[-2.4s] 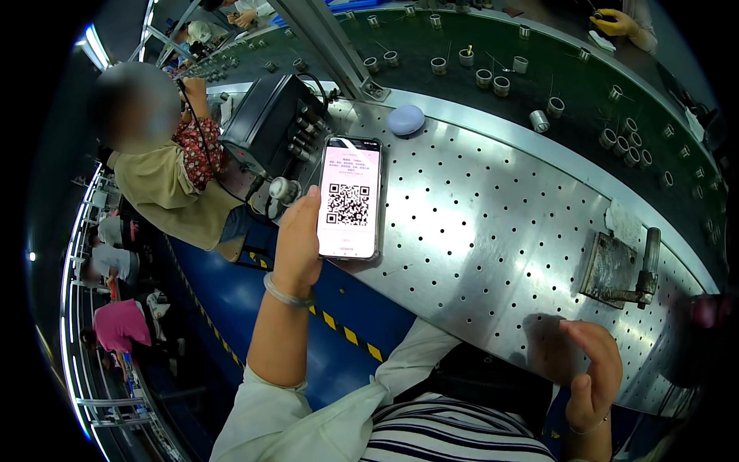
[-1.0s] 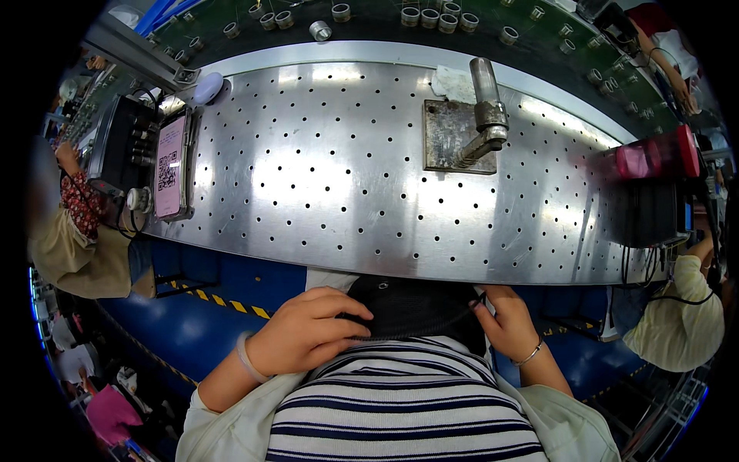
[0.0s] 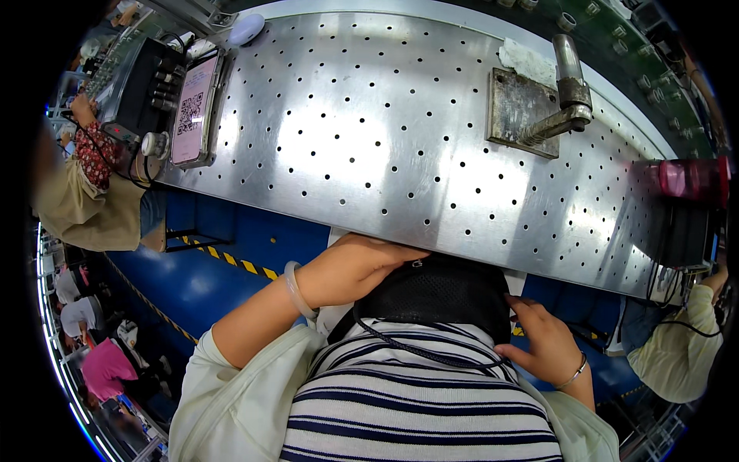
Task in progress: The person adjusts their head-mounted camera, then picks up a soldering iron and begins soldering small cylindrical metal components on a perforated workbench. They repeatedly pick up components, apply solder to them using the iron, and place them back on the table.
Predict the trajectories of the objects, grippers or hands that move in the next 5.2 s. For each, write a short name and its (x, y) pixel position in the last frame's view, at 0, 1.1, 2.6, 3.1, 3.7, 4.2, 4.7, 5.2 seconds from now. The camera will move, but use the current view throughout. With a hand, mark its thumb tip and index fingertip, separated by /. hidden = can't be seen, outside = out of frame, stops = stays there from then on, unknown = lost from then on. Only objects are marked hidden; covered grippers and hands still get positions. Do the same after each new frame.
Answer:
left hand: (396, 265)/(428, 252) (350, 274)/(357, 258) (330, 322)/(364, 328) (222, 447)/outside (304, 331)/(333, 328) (322, 255)/(329, 251) (164, 173)/(171, 169) (300, 334)/(339, 316)
right hand: (498, 351)/(512, 300) (499, 348)/(509, 312) (560, 381)/(549, 345) (601, 456)/(585, 458) (567, 384)/(554, 377) (571, 304)/(572, 295) (541, 327)/(531, 314) (700, 289)/(704, 279)

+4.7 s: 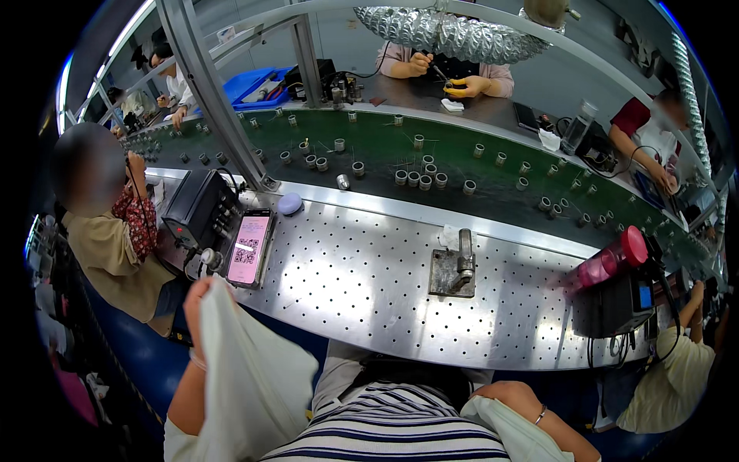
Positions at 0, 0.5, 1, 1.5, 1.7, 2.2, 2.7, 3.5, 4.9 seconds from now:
black-handled soldering iron: (661, 277) (661, 277) (661, 277) (661, 277) (661, 277) (669, 295) (670, 343) (564, 160) (544, 179)
left hand: (220, 284)/(224, 283) (314, 397)/(339, 388) (220, 443)/(251, 457) (426, 388)/(453, 391) (401, 319)/(420, 313) (417, 243)/(426, 244) (428, 241)/(437, 240) (501, 308)/(517, 299) (600, 315)/(592, 329)
right hand: (483, 405)/(473, 398) (618, 334)/(620, 326) outside (556, 415)/(542, 411) (555, 331)/(548, 312) (663, 293)/(661, 289) (674, 339)/(677, 326) (583, 164)/(563, 161) (553, 170)/(535, 172)

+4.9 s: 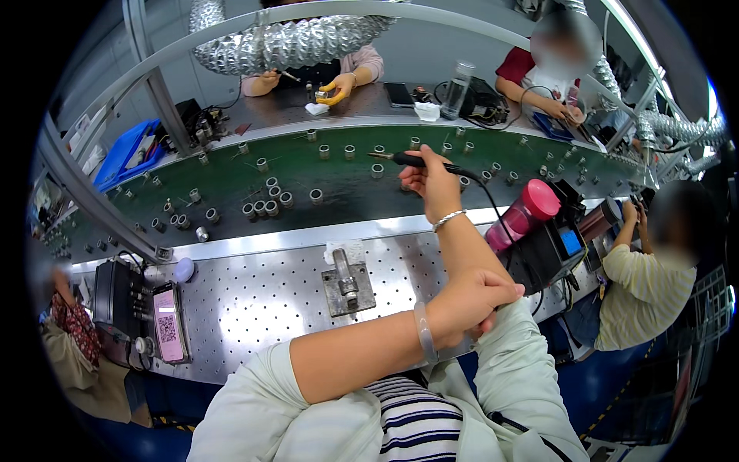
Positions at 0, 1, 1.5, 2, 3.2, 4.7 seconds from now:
smartphone: (169, 325) (169, 325) (169, 325) (177, 314) (186, 328) (148, 295)
black-handled soldering iron: (416, 161) (459, 141) (450, 207) (441, 219) (435, 222) (441, 233)
left hand: (519, 290)/(516, 306) (468, 358)/(471, 354) (245, 327)/(249, 319) (195, 326)/(158, 307) (163, 319)/(165, 309) (189, 286)/(174, 262)
right hand: (425, 147)/(407, 155) (480, 142)/(477, 155) (472, 197)/(452, 199) (470, 209)/(449, 208) (467, 212)/(443, 212) (478, 227)/(459, 226)

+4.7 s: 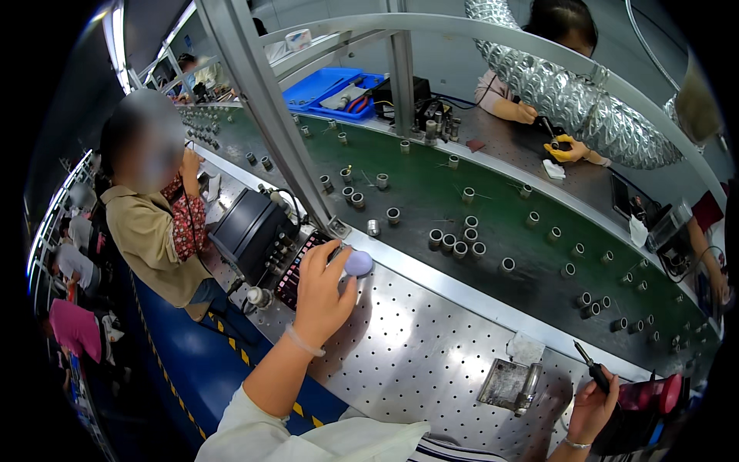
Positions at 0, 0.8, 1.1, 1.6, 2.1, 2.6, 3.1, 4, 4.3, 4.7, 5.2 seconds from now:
smartphone: (298, 270) hidden hidden (354, 270) stops
small metal cylinder: (373, 228) (367, 202) hidden hidden hidden hidden hidden (445, 324) stops
small metal cylinder: (394, 216) (394, 216) (394, 216) (394, 216) (394, 216) (394, 213) (454, 311) (459, 326) stops
small metal cylinder: (448, 243) (448, 243) (448, 243) (448, 243) (448, 243) (448, 243) (448, 243) (438, 244) (432, 245) (410, 236) (398, 234)
small metal cylinder: (460, 249) (460, 249) (460, 249) (460, 249) (460, 249) (460, 249) (460, 249) (460, 249) (445, 246) (432, 246) (432, 246)
left hand: (348, 280)/(346, 249) (373, 209)/(370, 197) (401, 188)/(400, 176) (354, 172)/(356, 172) (346, 194)/(354, 190) (383, 226)/(392, 209) (434, 315)/(450, 307) (443, 253)/(439, 233) (435, 256)/(438, 237) (404, 246)/(408, 231) (394, 245)/(397, 228)

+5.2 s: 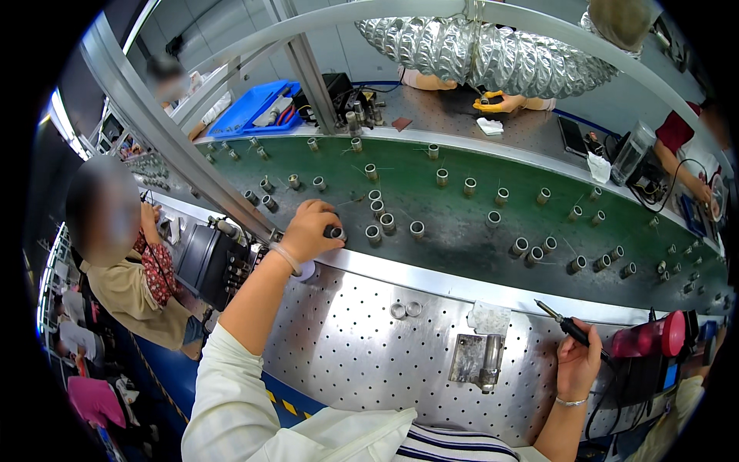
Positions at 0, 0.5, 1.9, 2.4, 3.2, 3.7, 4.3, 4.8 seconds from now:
black-handled soldering iron: (572, 329) (571, 331) (571, 330) (571, 330) (572, 333) (569, 332) (574, 332) (597, 334)
small metal cylinder: (373, 234) (389, 246) (379, 249) (379, 249) (379, 249) (379, 249) (372, 243) (378, 246)
small metal cylinder: (417, 229) (417, 229) (424, 229) (468, 313) (467, 322) stops
small metal cylinder: (493, 218) (493, 218) (493, 218) (493, 218) (451, 205) (395, 197) (335, 190) (335, 190)
left hand: (338, 243)/(337, 226) (390, 251)/(379, 237) (416, 243)/(430, 226) (450, 318)/(474, 307) (443, 220)/(444, 213) (353, 192)/(353, 176) (378, 251)/(375, 236) (485, 246)/(501, 223)
right hand: (597, 327)/(578, 321) (596, 327)/(577, 321) (595, 328)/(575, 322) (595, 328)/(575, 322) (597, 330)/(577, 324) (594, 327)/(574, 322) (601, 331)/(581, 322) (623, 333)/(602, 323)

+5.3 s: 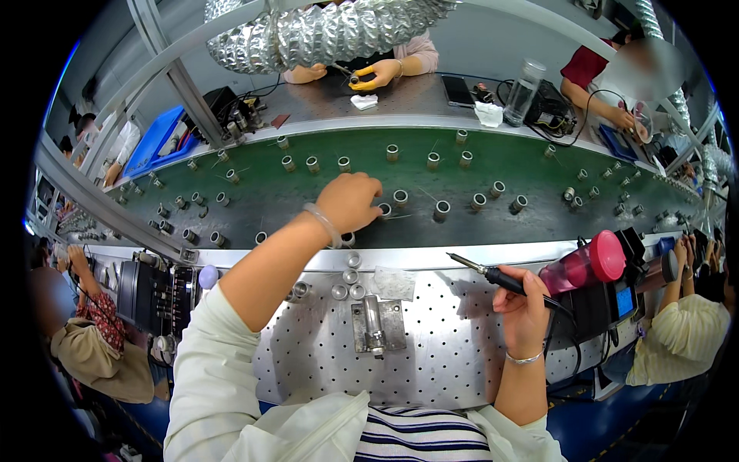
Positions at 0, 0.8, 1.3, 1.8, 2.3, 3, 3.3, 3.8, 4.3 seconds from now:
black-handled soldering iron: (502, 278) (522, 282) (542, 287) (554, 291) (558, 299) (547, 291) (545, 293) (520, 286) (499, 285)
small metal cylinder: (385, 210) (388, 229) (390, 238) stops
small metal cylinder: (401, 199) (401, 199) (401, 199) (401, 199) (401, 199) (455, 202) hidden hidden hidden
small metal cylinder: (442, 210) (445, 210) (467, 234) stops
small metal cylinder: (478, 202) (478, 202) (478, 202) (478, 202) (478, 202) (478, 202) (441, 209) (348, 229) (311, 315)
small metal cylinder: (497, 189) (497, 189) (497, 189) (497, 189) (497, 189) (497, 189) (487, 193) (361, 238) (312, 317)
left hand: (375, 217)/(373, 199) (442, 220)/(450, 206) (403, 188)/(411, 168) (491, 202)/(508, 189) (506, 185)/(517, 171) (455, 213)/(468, 176) (476, 207)/(485, 193) (364, 247)/(367, 233) (319, 338)/(326, 326)
right hand: (531, 274)/(504, 269) (549, 280)/(523, 271) (570, 291)/(544, 276) (581, 299)/(558, 280) (588, 310)/(564, 288) (572, 297)/(549, 279) (572, 297)/(548, 280) (552, 284)/(523, 266) (532, 281)/(499, 272)

